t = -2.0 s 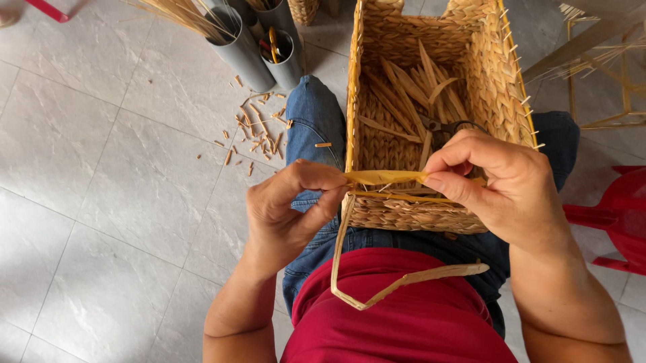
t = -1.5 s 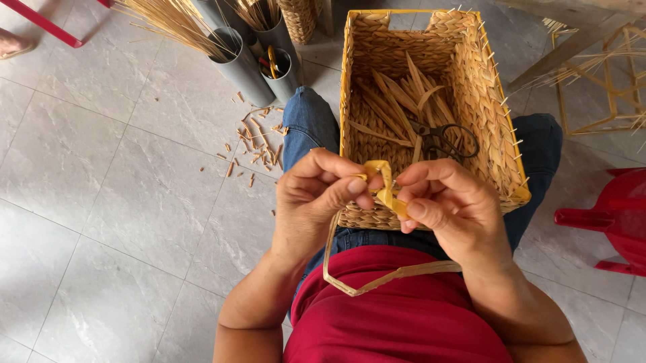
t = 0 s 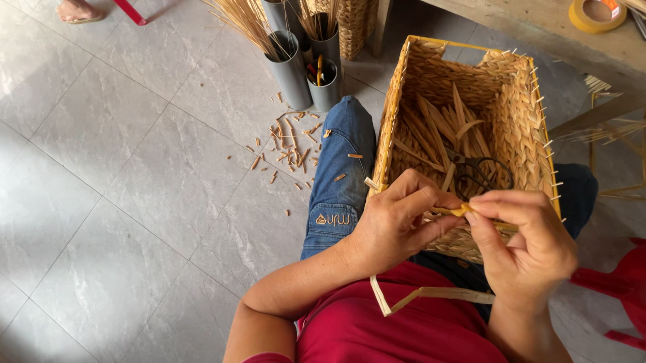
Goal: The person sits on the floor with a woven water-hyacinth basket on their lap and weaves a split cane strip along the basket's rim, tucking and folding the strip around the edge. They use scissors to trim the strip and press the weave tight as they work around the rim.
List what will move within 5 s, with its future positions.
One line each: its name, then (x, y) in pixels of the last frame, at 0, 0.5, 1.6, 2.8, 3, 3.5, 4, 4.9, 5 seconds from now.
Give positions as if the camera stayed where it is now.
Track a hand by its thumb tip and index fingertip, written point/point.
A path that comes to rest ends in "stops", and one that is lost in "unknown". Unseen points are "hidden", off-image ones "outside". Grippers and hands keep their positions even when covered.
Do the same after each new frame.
piece of yellow tape: (456, 211) (465, 215) (456, 206) (454, 219) (461, 213) (467, 212) (463, 216) (474, 219) (473, 216)
left hand: (464, 222)/(461, 194) (451, 224)/(462, 204) (447, 205)/(444, 198) (445, 221)/(447, 209) (448, 217)/(450, 209) (454, 220)/(456, 205) (447, 208)/(455, 204) (464, 224)/(478, 200) (467, 222)/(480, 201)
right hand: (479, 197)/(493, 195) (473, 214)/(481, 212) (462, 213)/(469, 206) (452, 223)/(475, 214) (462, 219)/(481, 217) (468, 218)/(483, 207) (488, 227)/(485, 215) (484, 215)/(480, 209) (480, 216)/(475, 208)

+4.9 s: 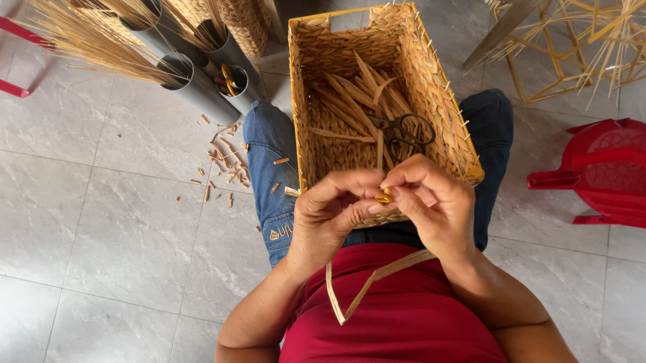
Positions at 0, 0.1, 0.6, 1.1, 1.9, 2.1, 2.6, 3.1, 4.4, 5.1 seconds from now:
piece of yellow tape: (384, 198) (381, 195) (382, 194) (384, 186) (379, 178) (379, 183) (381, 184) (384, 191) (391, 189) hidden
left hand: (373, 208)/(376, 181) (376, 205)/(378, 181) (369, 203)/(371, 198) (365, 188)/(366, 178) (367, 195)/(370, 178) (360, 183)/(365, 172) (369, 188)/(367, 178) (369, 194)/(372, 186) (372, 196)/(374, 172) (340, 195)/(347, 182)
right hand: (394, 188)/(389, 184) (391, 191)/(384, 185) (401, 188)/(392, 179) (404, 189)/(402, 174) (386, 184)/(389, 175) (404, 181)/(405, 170) (387, 189)/(395, 181) (399, 188)/(400, 184) (392, 188)/(394, 179) (529, 149)/(529, 145)

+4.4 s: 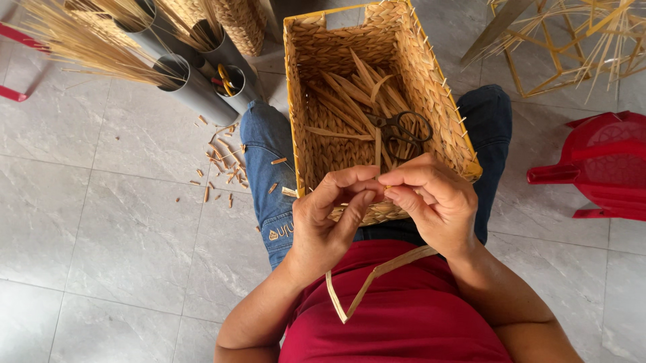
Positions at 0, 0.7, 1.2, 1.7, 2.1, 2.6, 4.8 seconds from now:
long water-hyacinth weaving strip: (345, 321) (345, 321) (345, 321) (345, 321) (351, 311) (320, 316) (307, 112)
woven basket with yellow rim: (373, 107) (373, 107) (373, 107) (373, 107) (362, 125) stops
left hand: (369, 195)/(371, 171) (337, 195)/(343, 181) (276, 188)/(279, 177) (275, 203)/(271, 191) (292, 199)/(291, 189) (297, 201)/(297, 191) (300, 197)/(296, 191)
right hand: (390, 187)/(391, 178) (527, 145)/(526, 142) outside (461, 177)/(469, 164) (311, 253)/(297, 240) (297, 287)/(284, 266) (333, 55)/(332, 76)

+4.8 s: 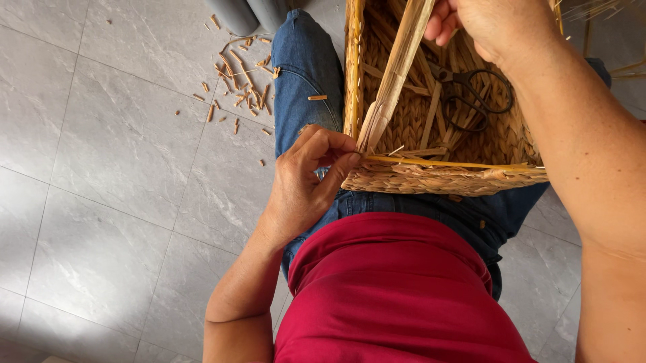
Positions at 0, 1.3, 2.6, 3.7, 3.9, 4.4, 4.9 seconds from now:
long water-hyacinth weaving strip: (407, 45) (382, 60) (386, 63) (377, 60) (377, 58) (386, 61) (382, 63)
left hand: (356, 158)/(353, 149) (359, 161)/(348, 147) (363, 162)/(349, 147) (364, 171)/(354, 147) (363, 161)/(356, 148) (360, 162)/(350, 153) (357, 154)/(351, 145)
right hand: outside (391, 24)/(386, 39) (400, 27)/(393, 40) (380, 66)/(383, 73) (413, 83)/(424, 62) (385, 162)/(385, 141) (366, 151)/(373, 155)

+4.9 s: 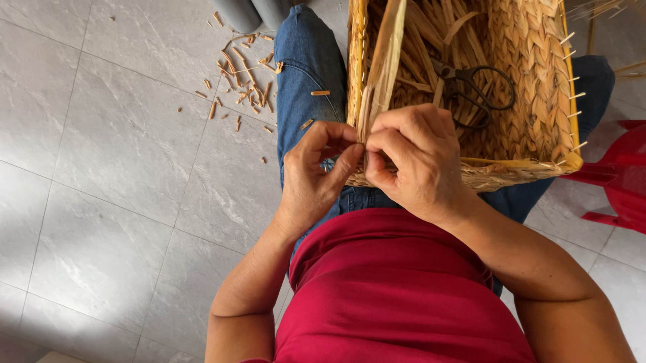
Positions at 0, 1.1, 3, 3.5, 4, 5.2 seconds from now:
long water-hyacinth weaving strip: (387, 55) (412, 262) (437, 58) (419, 59) (412, 54) (388, 59)
left hand: (360, 148)/(354, 139) (359, 146)/(353, 141) (384, 157)/(385, 143) (369, 145)/(371, 140) (368, 148)/(370, 145) (367, 143)/(366, 142)
right hand: (369, 145)/(376, 148) outside unknown

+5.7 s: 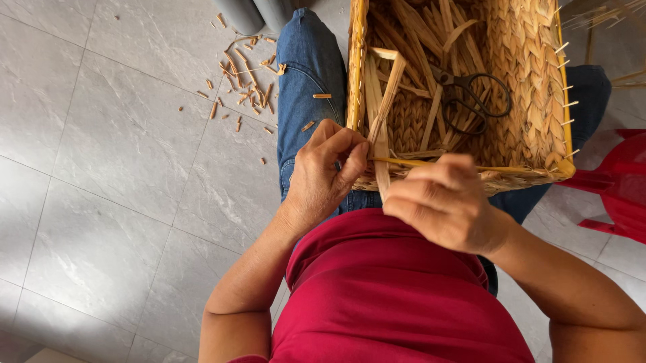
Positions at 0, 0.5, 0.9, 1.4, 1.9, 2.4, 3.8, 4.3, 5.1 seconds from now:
long water-hyacinth weaving strip: (389, 96) (418, 261) (462, 265) (423, 292) (417, 336) (392, 329) (416, 324) (467, 327) (377, 50)
left hand: (364, 146)/(363, 148) (363, 146)/(362, 145) (366, 146)/(361, 146) (368, 160)/(369, 143) (370, 150)/(360, 147) (368, 161)/(364, 147) (369, 147)/(364, 146) (372, 158)/(371, 144) (379, 164)/(370, 154)
right hand: (379, 209)/(382, 211) outside (431, 268)/(425, 258) outside (497, 228)/(484, 221) (383, 147)/(382, 141) (381, 158)/(389, 154) (402, 246)/(405, 235) (426, 72)/(424, 64)

